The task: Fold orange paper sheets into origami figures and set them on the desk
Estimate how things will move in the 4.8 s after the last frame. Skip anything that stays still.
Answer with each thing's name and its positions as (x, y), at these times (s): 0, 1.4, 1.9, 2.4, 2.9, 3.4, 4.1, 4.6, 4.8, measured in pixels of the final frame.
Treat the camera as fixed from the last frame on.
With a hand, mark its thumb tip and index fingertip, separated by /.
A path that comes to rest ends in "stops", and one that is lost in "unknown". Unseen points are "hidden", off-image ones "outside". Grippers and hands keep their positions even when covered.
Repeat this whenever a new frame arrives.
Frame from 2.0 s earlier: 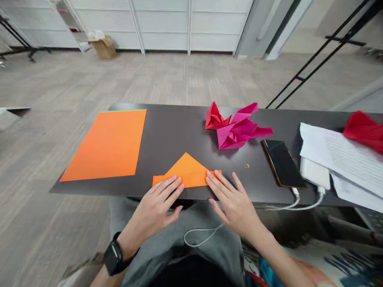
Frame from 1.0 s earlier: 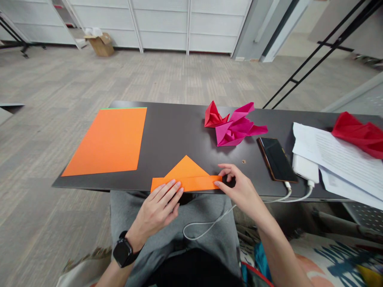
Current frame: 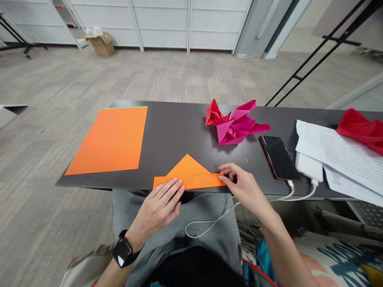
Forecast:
left hand: (177, 200)/(185, 188) (185, 203)/(191, 187) (189, 203)/(196, 186) (190, 205)/(195, 186) (186, 206)/(195, 186) (187, 205)/(195, 186) (170, 200)/(182, 182) (153, 189)/(154, 170) (161, 184)/(160, 172)
right hand: (222, 176)/(219, 171) (221, 176)/(216, 179) (222, 176)/(217, 179) (224, 177)/(217, 176) (188, 211)/(183, 184) (207, 208)/(203, 182) (215, 205)/(214, 181) (217, 203)/(212, 180) (222, 187)/(213, 181)

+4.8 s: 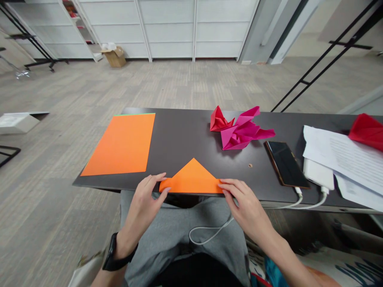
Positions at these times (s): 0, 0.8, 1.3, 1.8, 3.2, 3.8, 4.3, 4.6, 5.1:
folded orange paper hat: (194, 179) (199, 176) (197, 169) (199, 166) (201, 184) (201, 186) (200, 185) (201, 187) (199, 191)
left hand: (167, 186)/(167, 175) (168, 179)/(159, 170) (169, 173)/(161, 163) (167, 171)/(164, 164) (170, 192)/(178, 180) (167, 189)/(175, 176) (166, 188)/(174, 177) (166, 189)/(171, 175) (164, 188)/(166, 189)
right hand: (227, 191)/(218, 185) (233, 180)/(227, 176) (230, 172)/(226, 174) (233, 170)/(229, 171) (238, 187)/(222, 180) (243, 187)/(227, 175) (241, 186)/(227, 176) (242, 189)/(225, 180) (234, 196)/(228, 193)

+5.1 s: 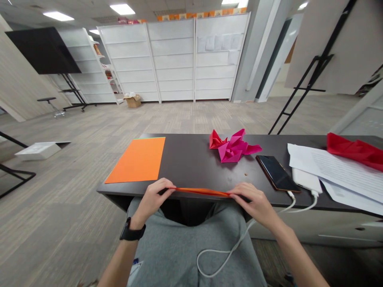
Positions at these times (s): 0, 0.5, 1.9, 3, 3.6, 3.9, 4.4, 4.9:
folded orange paper hat: (202, 191) (203, 179) stops
left hand: (173, 188)/(175, 191) (178, 181)/(177, 183) (179, 181)/(176, 185) (179, 182)/(176, 187) (180, 183)/(176, 186) (178, 183)/(174, 180) (175, 183)/(178, 185) (184, 187)/(185, 182)
right hand: (231, 194)/(227, 194) (228, 181)/(225, 181) (228, 181)/(225, 178) (229, 179)/(228, 182) (228, 179)/(227, 178) (228, 178)/(226, 180) stops

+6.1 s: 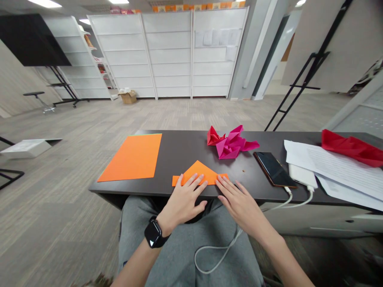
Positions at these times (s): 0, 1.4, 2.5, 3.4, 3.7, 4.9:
folded orange paper hat: (199, 175) (189, 171) (199, 177) (201, 173) (199, 176) (201, 172)
right hand: (220, 198)/(213, 183) (205, 192)/(200, 191) (220, 187)/(213, 187) (213, 178)/(211, 174) (213, 179)/(210, 175) (213, 175)/(210, 167)

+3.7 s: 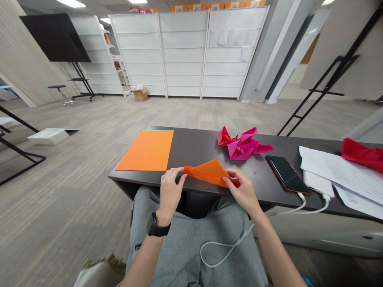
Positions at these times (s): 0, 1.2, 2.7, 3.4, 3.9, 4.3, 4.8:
left hand: (185, 175)/(185, 171) (191, 170)/(188, 165) (191, 171)/(190, 170) (194, 175)/(194, 175) (192, 173)/(193, 172) (190, 171)/(192, 170) (190, 170)/(192, 170)
right hand: (225, 177)/(222, 173) (225, 173)/(222, 166) (231, 176)/(228, 172) (231, 177)/(228, 170) (230, 176)/(230, 166) (242, 174)/(242, 170) (241, 174)/(239, 172)

